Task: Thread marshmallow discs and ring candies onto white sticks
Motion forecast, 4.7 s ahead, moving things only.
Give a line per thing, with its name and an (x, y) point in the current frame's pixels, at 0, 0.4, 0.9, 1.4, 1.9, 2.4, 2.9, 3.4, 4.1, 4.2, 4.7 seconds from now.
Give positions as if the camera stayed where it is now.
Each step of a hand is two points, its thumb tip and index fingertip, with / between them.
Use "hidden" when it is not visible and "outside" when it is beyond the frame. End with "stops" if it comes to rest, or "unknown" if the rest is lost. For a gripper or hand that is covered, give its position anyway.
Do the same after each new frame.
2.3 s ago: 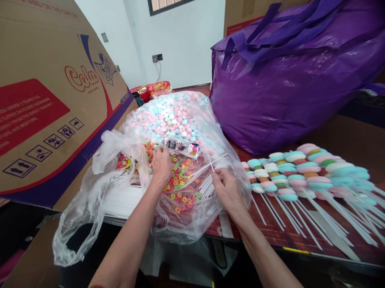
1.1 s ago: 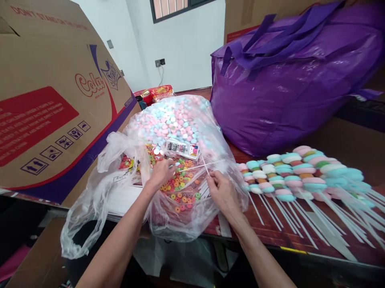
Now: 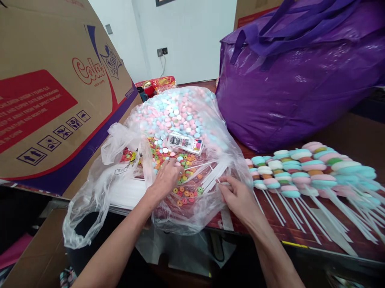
white stick: (215, 177) (210, 189) (192, 194) (193, 193) (192, 190) (200, 189) (198, 188) (194, 187) (193, 187) (195, 187) (197, 189)
blue and pink marshmallow disc: (177, 164) (181, 172) (184, 179) (183, 179) (187, 183) (198, 186) (197, 184) (192, 183) (190, 184) (193, 184) (195, 186)
left hand: (178, 172)/(182, 174) (182, 168)/(180, 173) (185, 175)/(186, 175) (186, 181)/(188, 173) (187, 187)/(193, 179) (181, 164)/(185, 162) (181, 162)/(186, 162) (188, 171)/(184, 166) (183, 170)/(177, 170) (181, 168)/(175, 168) (121, 154)/(118, 154)
right hand: (219, 184)/(215, 183) (213, 199)/(210, 201) (195, 200)/(194, 210) (197, 202)/(193, 206) (195, 193)/(195, 204) (201, 192)/(200, 200) (199, 191)/(197, 198) (195, 189)/(192, 194) (195, 192)/(192, 196) (196, 191)/(193, 196) (197, 194)/(196, 197)

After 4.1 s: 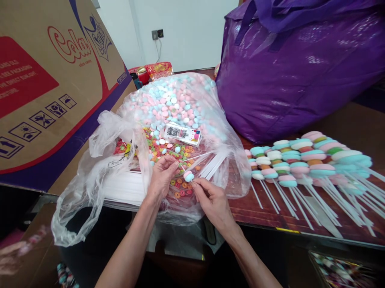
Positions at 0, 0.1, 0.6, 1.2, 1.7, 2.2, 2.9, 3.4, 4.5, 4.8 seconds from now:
left hand: (181, 162)/(174, 162) (179, 160)/(172, 160) (113, 146)/(109, 146) (164, 158)/(167, 159) (171, 156)/(173, 157) (155, 155)/(159, 155) (164, 154)/(165, 158) (115, 148)/(116, 146) (165, 159)/(170, 162) (113, 146)/(114, 144)

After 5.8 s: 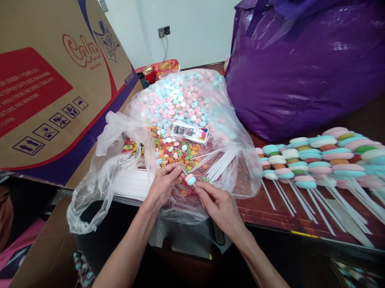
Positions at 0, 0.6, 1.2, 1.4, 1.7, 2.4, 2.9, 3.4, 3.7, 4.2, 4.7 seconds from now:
white stick: (193, 183) (194, 185) (194, 186) (198, 180) (200, 180) (199, 180) (198, 180) (201, 180) (201, 180) (201, 179) (193, 182)
blue and pink marshmallow disc: (191, 179) (192, 181) (192, 183) (196, 177) (198, 176) (197, 176) (197, 176) (200, 176) (200, 176) (199, 175) (191, 177)
red ring candy: (182, 168) (183, 171) (189, 180) (194, 173) hidden hidden hidden hidden hidden hidden hidden
pastel marshmallow disc: hidden hidden hidden hidden hidden hidden hidden (184, 168) (187, 169) (189, 169) (178, 163)
left hand: (185, 167)/(185, 165) (183, 164)/(183, 162) (196, 177)/(193, 172) (193, 163)/(193, 162) (176, 156)/(182, 158) (171, 148)/(175, 151) (170, 152)/(178, 148) (184, 169)/(181, 170) (185, 167)/(183, 170) (188, 170)/(193, 168) (183, 163)/(179, 160)
right hand: (197, 188)/(191, 188) (198, 189)/(196, 196) (198, 189)/(194, 196) (200, 184)/(199, 194) (202, 183)/(202, 193) (200, 184)/(199, 193) (200, 184)/(198, 192) (203, 183)/(201, 192) (202, 183)/(201, 193) (203, 183)/(201, 192) (198, 187)/(191, 184)

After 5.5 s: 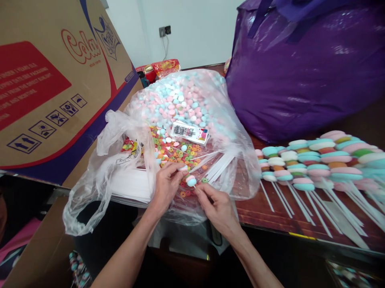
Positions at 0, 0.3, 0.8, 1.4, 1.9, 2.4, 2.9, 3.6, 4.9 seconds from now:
white stick: (194, 186) (193, 187) (205, 182) (203, 183) (198, 185) (198, 185) (197, 186) (194, 183) (202, 183)
blue and pink marshmallow disc: (191, 181) (190, 182) (203, 178) (201, 179) (196, 181) (196, 181) (195, 182) (191, 178) (200, 179)
red ring candy: hidden hidden (200, 174) (200, 174) (193, 176) (194, 176) (192, 177) (188, 173) (198, 174)
pastel marshmallow disc: (183, 168) (185, 172) (199, 170) (198, 169) (190, 172) (191, 171) (189, 173) (185, 168) (196, 169)
small ring candy: hidden hidden hidden hidden (184, 162) (184, 160) (182, 162) (182, 163) (194, 163)
left hand: (186, 171)/(187, 167) (183, 174)/(186, 169) (189, 169)/(196, 162) (189, 168)/(193, 168) (187, 161)/(184, 162) (186, 163)/(186, 159) (185, 163)/(182, 160) (185, 159)/(182, 161) (171, 143)/(176, 139)
right hand: (197, 189)/(196, 200) (197, 190)/(194, 197) (206, 185)/(203, 194) (204, 186)/(202, 193) (201, 188)/(197, 194) (200, 188)/(197, 195) (199, 188)/(197, 197) (198, 188)/(193, 190) (205, 186)/(201, 193)

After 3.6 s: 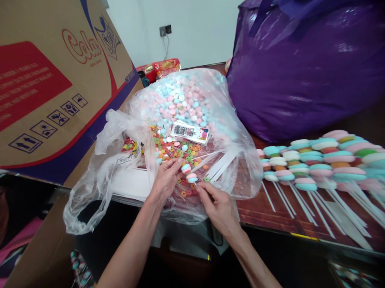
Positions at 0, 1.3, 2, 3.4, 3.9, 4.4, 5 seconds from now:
white stick: (194, 182) (203, 183) (201, 183) (199, 185) (199, 185) (204, 187) hidden
blue and pink marshmallow disc: (192, 178) (201, 179) (199, 179) (197, 181) (198, 181) (201, 182) hidden
red ring candy: (189, 173) (198, 173) (197, 173) (195, 176) (195, 177) (199, 178) hidden
pastel marshmallow disc: (186, 168) (197, 169) (195, 169) (193, 171) (193, 173) (198, 174) hidden
small ring candy: (183, 162) (194, 163) (192, 163) (191, 166) (191, 169) (195, 170) hidden
pale blue marshmallow disc: hidden hidden hidden (187, 159) (189, 166) (192, 166) hidden
left hand: (185, 159)/(183, 161) (172, 143)/(176, 139) (168, 139)/(171, 136) (185, 163)/(190, 155) (186, 170)/(194, 162) (189, 168)/(184, 159) (190, 171)/(188, 166)
right hand: (199, 188)/(194, 190) (205, 185)/(202, 193) (204, 186)/(200, 192) (201, 186)/(199, 194) (202, 187)/(200, 194) (212, 191)/(204, 197) outside

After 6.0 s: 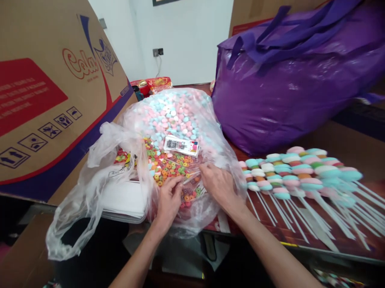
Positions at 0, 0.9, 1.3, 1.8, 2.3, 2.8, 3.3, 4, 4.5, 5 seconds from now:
white stick: hidden (197, 179) (196, 179) (198, 179) (199, 181) (204, 191) (194, 193) (187, 196) (184, 193) (197, 193)
blue and pink marshmallow disc: hidden hidden hidden hidden (184, 187) (180, 181) (175, 176) (178, 180) (178, 181) (194, 189)
left hand: (180, 183)/(185, 178) (155, 158)/(159, 154) (167, 156)/(170, 156) (167, 155)/(169, 156) (176, 176)/(178, 177) (187, 194)/(194, 193) (181, 177)/(176, 172) (182, 182)/(179, 176) (180, 185)/(181, 178) (178, 192)/(180, 188)

